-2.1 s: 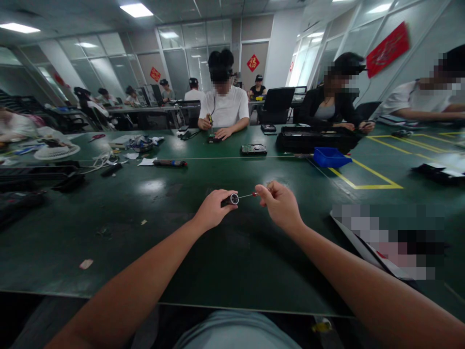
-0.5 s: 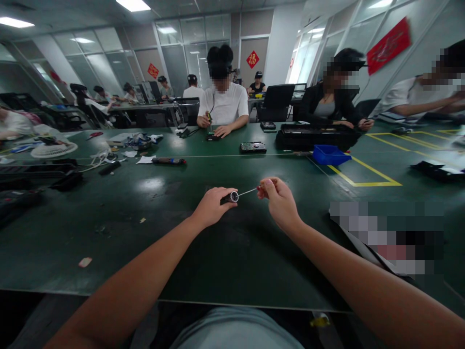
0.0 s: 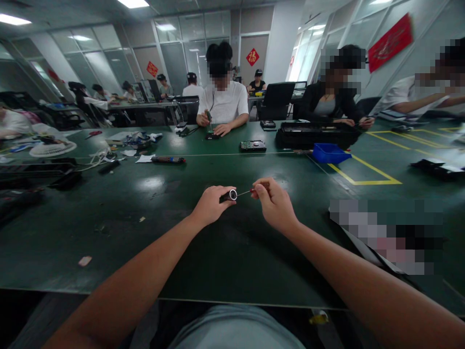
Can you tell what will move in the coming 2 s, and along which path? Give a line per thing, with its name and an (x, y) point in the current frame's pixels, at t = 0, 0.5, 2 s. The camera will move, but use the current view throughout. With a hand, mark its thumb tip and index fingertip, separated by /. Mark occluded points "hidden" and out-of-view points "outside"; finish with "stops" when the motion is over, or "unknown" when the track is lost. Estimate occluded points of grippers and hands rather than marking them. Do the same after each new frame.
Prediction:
right hand: (257, 185)/(254, 187) (266, 180)/(261, 183) (258, 183)/(256, 187)

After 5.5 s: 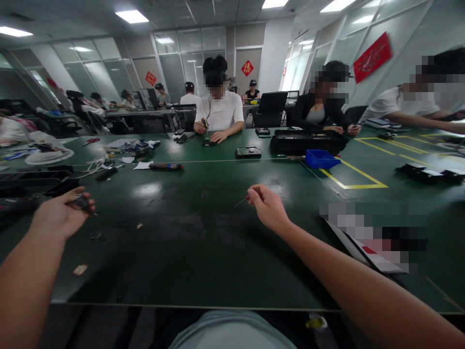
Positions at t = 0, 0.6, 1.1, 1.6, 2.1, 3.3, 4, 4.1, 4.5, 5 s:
black cylindrical device with silver rim: (81, 203) (202, 199) (231, 208) (220, 200) (223, 202) (219, 198) (222, 201) stops
left hand: (83, 200)/(86, 193) (204, 199)/(210, 186) (231, 215)/(237, 203) (225, 205)/(227, 195) (228, 207)/(231, 195) (225, 203)/(226, 191) (227, 207)/(229, 194) stops
right hand: (250, 191)/(248, 194) (250, 190)/(248, 194) (250, 191)/(248, 194) (251, 191)/(247, 191) (251, 191)/(248, 190) (250, 189)/(250, 198) (246, 191)/(258, 208) (245, 193)/(256, 207) (245, 199)/(245, 197) (247, 196)/(243, 192)

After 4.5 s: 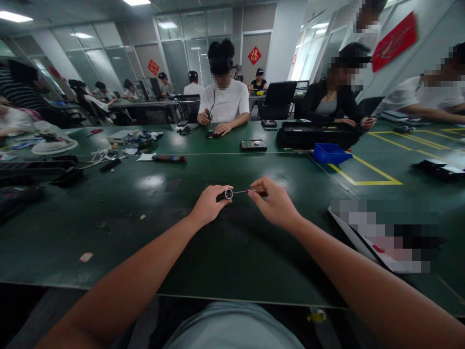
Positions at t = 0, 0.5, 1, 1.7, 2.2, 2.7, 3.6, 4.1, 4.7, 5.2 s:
small red-handled screwdriver: (250, 191) (250, 193) (253, 188) (258, 186) (255, 187) (251, 193) (252, 191) (252, 192) (258, 188) (257, 187)
right hand: (250, 193)/(250, 190) (252, 190)/(248, 185) (256, 182)/(253, 185) (264, 176)/(262, 181) (258, 180)/(256, 184) (250, 187)/(261, 197) (255, 185)/(248, 185) (257, 184)/(252, 182) (264, 174)/(260, 184) (264, 176)/(260, 182)

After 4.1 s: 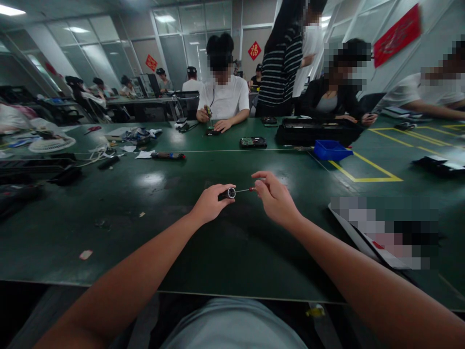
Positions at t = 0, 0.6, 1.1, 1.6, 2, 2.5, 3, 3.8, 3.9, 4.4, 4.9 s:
right hand: (257, 181)/(251, 180) (264, 171)/(260, 181) (264, 173)/(260, 179) (259, 179)/(256, 184) (260, 177)/(256, 181) (256, 184)/(252, 186) (256, 181)/(250, 182) (262, 173)/(261, 181) (262, 172)/(261, 179) (257, 181)/(255, 181) (257, 179)/(254, 182)

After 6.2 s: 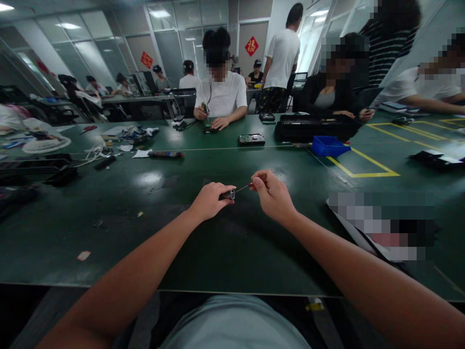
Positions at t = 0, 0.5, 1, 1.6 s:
black cylindrical device with silver rim: (227, 195) (228, 194) (221, 186) hidden
small round metal insert: (232, 196) (242, 203) (242, 203) hidden
left hand: (232, 202)/(236, 188) (233, 199)/(235, 188) (231, 187)/(229, 183) (248, 209)/(248, 205)

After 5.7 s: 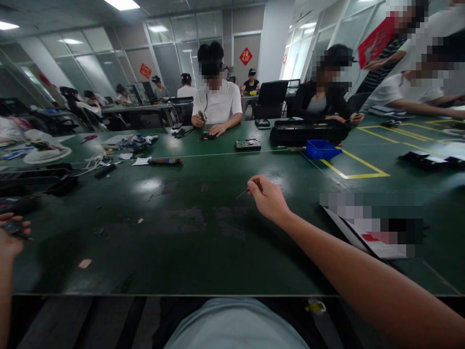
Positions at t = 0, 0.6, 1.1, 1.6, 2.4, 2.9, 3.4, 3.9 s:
black cylindrical device with silver rim: hidden hidden (111, 187) (213, 187) (226, 196) stops

